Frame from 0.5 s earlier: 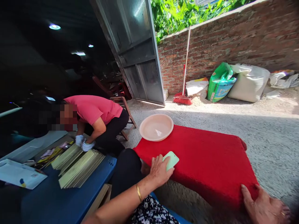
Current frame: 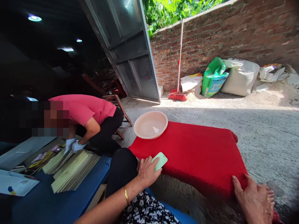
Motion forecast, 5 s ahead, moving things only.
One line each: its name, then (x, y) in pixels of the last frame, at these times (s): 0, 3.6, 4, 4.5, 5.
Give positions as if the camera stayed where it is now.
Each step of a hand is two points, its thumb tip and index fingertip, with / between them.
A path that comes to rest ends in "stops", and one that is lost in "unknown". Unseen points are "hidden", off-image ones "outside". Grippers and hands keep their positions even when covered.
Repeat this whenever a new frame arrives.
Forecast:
light green scrub brush: (159, 162) (185, 156) (139, 152) (177, 192) (184, 185)
left hand: (160, 169)/(159, 159) (187, 165)/(184, 154) (141, 157)/(138, 150) (176, 204)/(175, 191) (182, 192)/(186, 178)
right hand: (236, 175)/(246, 176) (234, 178)/(245, 176) (235, 177)/(245, 176) (176, 202)/(173, 181) (186, 198)/(181, 179)

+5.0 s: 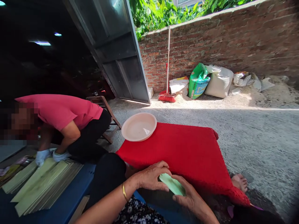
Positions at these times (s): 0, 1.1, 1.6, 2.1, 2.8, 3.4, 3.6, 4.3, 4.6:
light green scrub brush: (172, 184) (168, 165) (189, 158) (201, 154) (191, 153) (198, 152) (185, 150) (203, 168) (177, 162)
left hand: (169, 192)/(173, 177) (154, 151)/(156, 145) (148, 152)/(152, 149) (150, 152)/(153, 149) (149, 150)/(151, 148) stops
right hand: (173, 197)/(169, 178) (164, 170)/(169, 164) (183, 160)/(192, 158) (193, 155)/(202, 155) (185, 154)/(192, 153) (192, 153)/(198, 152) (180, 152)/(186, 149) (195, 170)/(203, 168) (173, 169)/(176, 162)

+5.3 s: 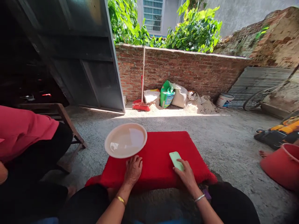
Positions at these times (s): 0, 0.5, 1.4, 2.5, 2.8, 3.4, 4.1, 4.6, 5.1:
light green scrub brush: (177, 161) (162, 164) (190, 136) (179, 132) (150, 135) (169, 137) (187, 145) (168, 148) (157, 162)
right hand: (175, 167)/(176, 161) (164, 172)/(161, 164) (186, 136)/(189, 137) (174, 132)/(179, 133) (148, 138)/(150, 135) (166, 140)/(170, 138) (183, 146)/(188, 146) (166, 153)/(168, 150) (156, 169)/(156, 163)

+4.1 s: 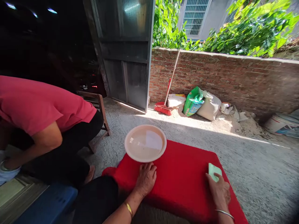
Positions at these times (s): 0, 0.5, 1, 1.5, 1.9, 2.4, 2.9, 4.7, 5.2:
light green scrub brush: (215, 172) (188, 167) (172, 179) (227, 178) (175, 167) (197, 160) (207, 154) hidden hidden
right hand: (209, 172)/(215, 174) (185, 173)/(187, 169) (170, 188)/(171, 180) (219, 174)/(226, 179) (175, 175)/(174, 169) (192, 163)/(195, 162) (202, 153)/(208, 155) unknown

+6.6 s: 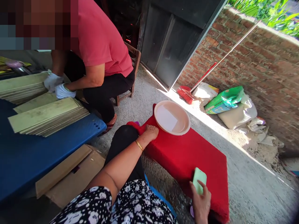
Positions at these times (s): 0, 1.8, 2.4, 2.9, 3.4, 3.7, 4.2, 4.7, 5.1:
light green scrub brush: (199, 180) (195, 194) (186, 191) (207, 184) (229, 195) (168, 158) (195, 160) (181, 155) (170, 151)
right hand: (192, 183)/(196, 183) (190, 193)/(199, 195) (185, 198)/(192, 188) (200, 186)/(206, 183) (224, 189)/(226, 192) (170, 166)/(171, 157) (190, 163)/(192, 162) unknown

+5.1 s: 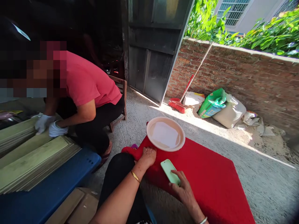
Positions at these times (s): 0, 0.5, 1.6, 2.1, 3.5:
light green scrub brush: (171, 172) (171, 188) (243, 170) (247, 171) (196, 146)
right hand: (172, 184)/(171, 173) (177, 201)/(173, 187) (236, 169)/(240, 172) (244, 170)/(248, 175) (195, 148)/(196, 147)

